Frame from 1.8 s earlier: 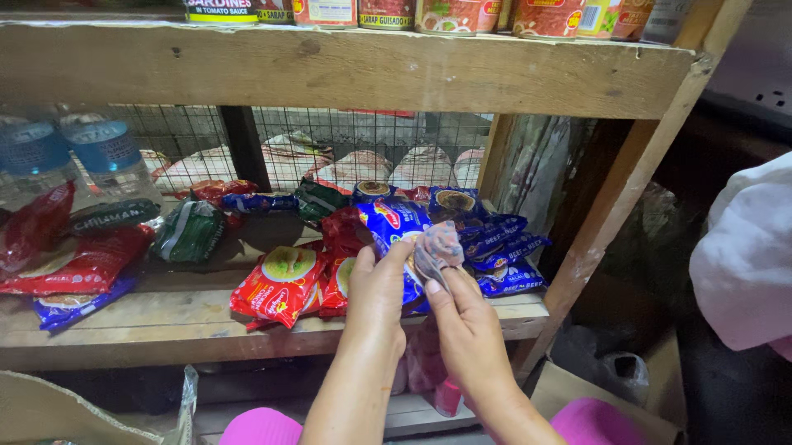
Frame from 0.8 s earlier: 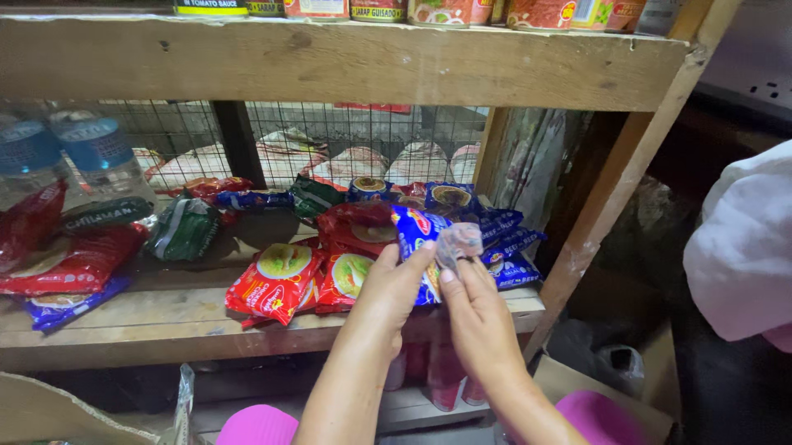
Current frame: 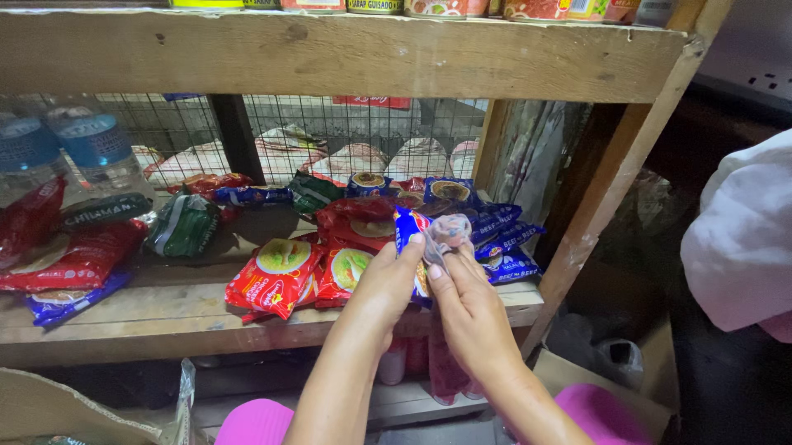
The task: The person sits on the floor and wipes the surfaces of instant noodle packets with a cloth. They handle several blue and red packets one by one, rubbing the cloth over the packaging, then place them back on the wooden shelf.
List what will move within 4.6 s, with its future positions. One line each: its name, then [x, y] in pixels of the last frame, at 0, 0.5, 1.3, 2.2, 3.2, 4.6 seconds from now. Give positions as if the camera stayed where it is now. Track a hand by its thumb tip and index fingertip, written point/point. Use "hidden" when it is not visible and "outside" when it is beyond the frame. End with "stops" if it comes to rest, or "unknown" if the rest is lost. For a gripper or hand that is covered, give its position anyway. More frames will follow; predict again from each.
patterned grey-pink cloth: [448, 239] [466, 315] [487, 332] [495, 286] [464, 213] [506, 229]
blue beef noodle packet: [413, 241] [437, 262] [459, 259] [422, 247] [426, 216] [462, 281]
left hand: [418, 236]/[433, 246] [434, 237]/[445, 248] [395, 207]/[431, 237] [383, 212]/[398, 194] [426, 211]/[442, 190] [459, 226]/[484, 219]
right hand: [438, 273]/[435, 252] [466, 256]/[458, 235] [507, 238]/[501, 234] [518, 241]/[510, 232] [455, 247]/[448, 216] [504, 239]/[484, 225]

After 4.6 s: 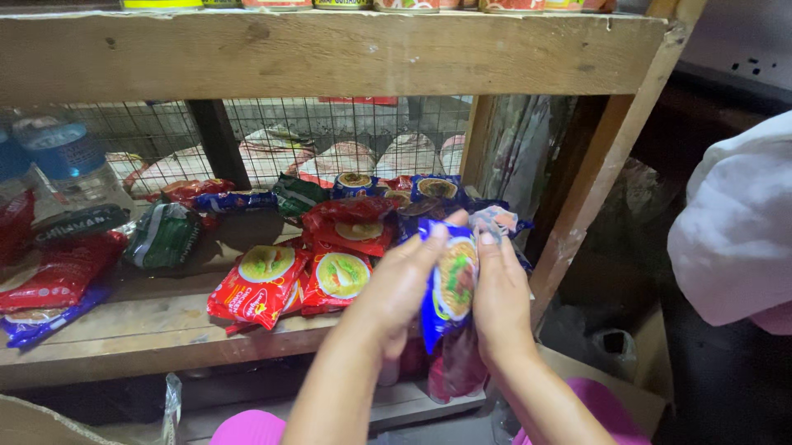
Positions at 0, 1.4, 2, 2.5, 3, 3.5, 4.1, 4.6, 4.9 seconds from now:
patterned grey-pink cloth: [493, 225] [477, 208] [422, 211] [468, 212] [437, 317] [392, 302] [371, 177] [319, 226] [328, 237]
blue beef noodle packet: [448, 282] [421, 252] [379, 228] [418, 252] [399, 249] [340, 233] [311, 259] [290, 254] [290, 254]
red chicken noodle packet: [256, 284] [256, 284] [256, 284] [256, 284] [256, 284] [256, 284] [256, 284] [243, 281] [206, 261]
left hand: [442, 226]/[469, 217] [386, 206]/[420, 184] [379, 210]/[395, 189] [397, 210]/[418, 186] [373, 210]/[402, 196] [313, 227]/[310, 230] [277, 255]/[255, 250] [275, 295]/[229, 289] [239, 268]/[218, 273]
right hand: [490, 236]/[470, 222] [466, 228]/[458, 214] [403, 260]/[406, 225] [448, 237]/[441, 228] [439, 223]/[424, 209] [389, 228]/[384, 227] [354, 203]/[367, 195] [319, 245]/[321, 228] [342, 254]/[338, 238]

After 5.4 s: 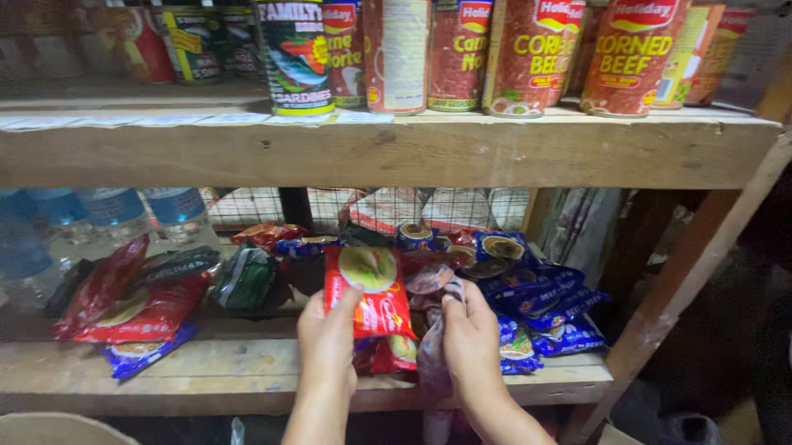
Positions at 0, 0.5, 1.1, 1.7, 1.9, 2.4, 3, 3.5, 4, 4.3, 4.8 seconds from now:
patterned grey-pink cloth: [432, 315] [481, 271] [504, 280] [524, 292] [534, 288] [495, 264] [497, 272] [505, 284] [524, 279] [483, 279] [532, 270]
red chicken noodle packet: [368, 292] [456, 293] [502, 296] [527, 313] [517, 296] [510, 298] [507, 313] [517, 330] [513, 327] [489, 289] [547, 331]
left hand: [355, 288]/[352, 281] [454, 312]/[455, 295] [484, 306]/[480, 286] [467, 291]/[477, 284] [448, 278]/[454, 269] [477, 291]/[474, 267] [468, 295]/[465, 276] [491, 312]/[489, 289] [468, 301]/[465, 285] [493, 304]/[502, 287] [499, 299]/[499, 275]
right hand: [447, 297]/[439, 280] [471, 301]/[469, 275] [497, 316]/[499, 286] [524, 303]/[510, 291] [536, 293]/[526, 285] [492, 303]/[491, 268] [507, 289]/[494, 266] [509, 298]/[502, 278] [529, 287]/[517, 283] [495, 306]/[481, 278] [535, 287]/[522, 270]

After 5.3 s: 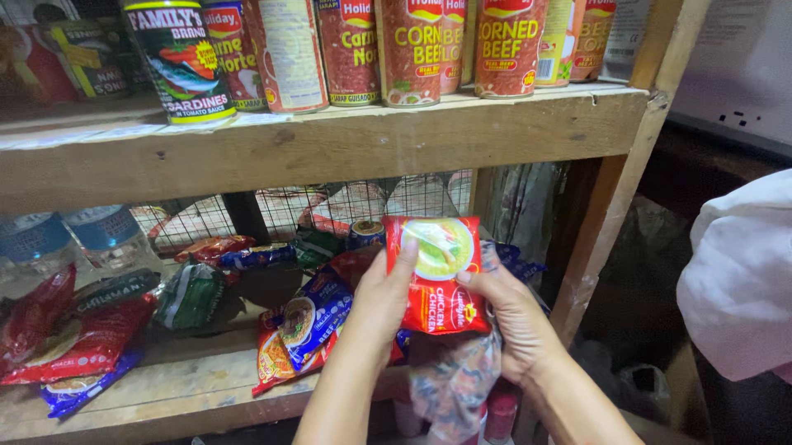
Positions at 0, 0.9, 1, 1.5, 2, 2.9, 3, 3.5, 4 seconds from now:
patterned grey-pink cloth: [455, 371] [441, 236] [462, 238] [469, 255] [428, 259] [390, 273] [392, 265] [468, 276] [434, 372]
red chicken noodle packet: [436, 274] [409, 304] [425, 311] [414, 309] [409, 325] [358, 267] [361, 268] [404, 309] [403, 309]
left hand: [410, 239]/[425, 238] [398, 255]/[440, 241] [410, 259]/[453, 249] [389, 261]/[421, 263] [387, 273]/[432, 262] [372, 270]/[405, 252] [371, 265]/[421, 249] [365, 263]/[407, 267] [370, 260]/[410, 266]
right hand: [464, 276]/[452, 246] [429, 280]/[439, 234] [458, 264]/[462, 233] [481, 261]/[458, 245] [426, 293]/[422, 257] [377, 316]/[382, 255] [387, 313]/[393, 253] [479, 268]/[455, 275] [446, 306]/[427, 310]

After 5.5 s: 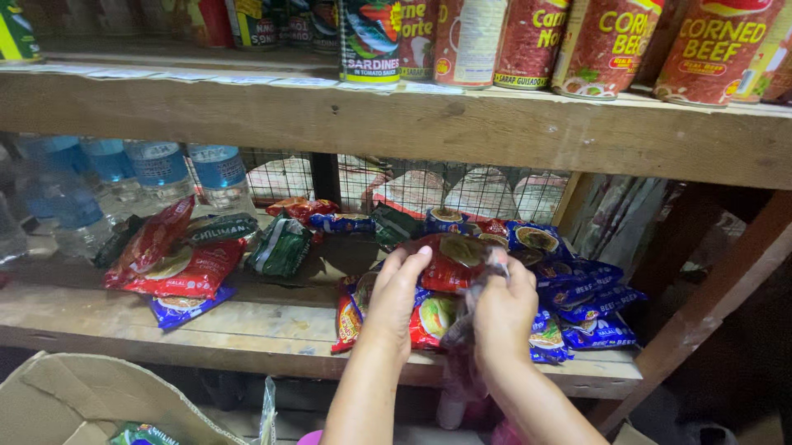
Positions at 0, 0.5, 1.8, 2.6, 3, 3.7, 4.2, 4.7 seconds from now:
patterned grey-pink cloth: [468, 328] [390, 310] [338, 303] [368, 297] [409, 260] [454, 239] [547, 228] [560, 245]
red chicken noodle packet: [188, 269] [188, 269] [177, 266] [288, 266] [410, 233] [418, 239] [512, 249] [538, 235]
left hand: [425, 250]/[415, 243] [385, 255]/[388, 256] [237, 276]/[205, 271] [308, 281]/[308, 265] [398, 277]/[425, 269] [409, 209]/[438, 213] [496, 230]/[514, 229] [489, 200]/[510, 198]
right hand: [496, 262]/[487, 261] [414, 251]/[404, 241] [360, 258]/[346, 257] [387, 245]/[380, 248] [461, 222]/[424, 223] [436, 277]/[436, 276] [533, 234]/[505, 251] [549, 246]/[518, 251]

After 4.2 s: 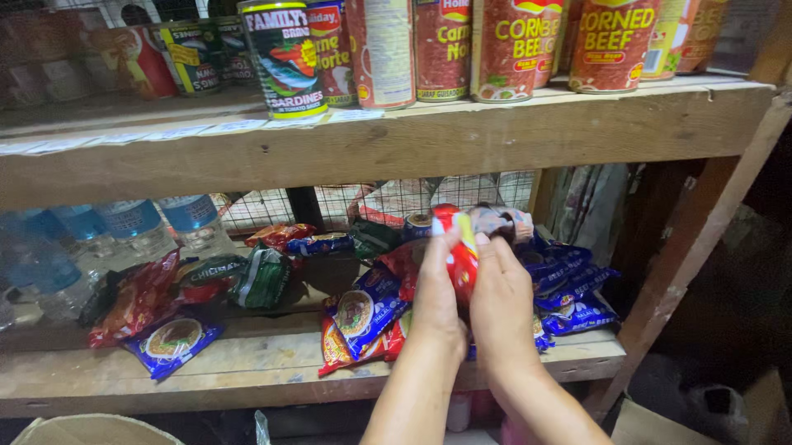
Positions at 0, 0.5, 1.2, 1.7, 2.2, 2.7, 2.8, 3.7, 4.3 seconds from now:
patterned grey-pink cloth: [499, 225] [517, 239] [515, 245] [473, 230] [489, 369] [489, 251] [455, 263] [526, 315] [493, 241]
red chicken noodle packet: [455, 253] [468, 239] [466, 265] [449, 270] [504, 278] [469, 282] [428, 286] [474, 292] [489, 299]
left hand: [450, 234]/[471, 229] [435, 207]/[458, 201] [419, 235]/[444, 225] [426, 244]/[456, 235] [443, 240]/[466, 223] [429, 239]/[479, 248] [410, 230]/[455, 241] [439, 269]/[462, 259] [468, 261]/[498, 253]
right hand: [485, 234]/[463, 252] [506, 242]/[480, 250] [505, 257]/[482, 261] [467, 266]/[462, 241] [534, 256]/[496, 250] [451, 296]/[477, 275] [432, 313]/[448, 286] [533, 262]/[536, 272] [485, 291]/[485, 256]

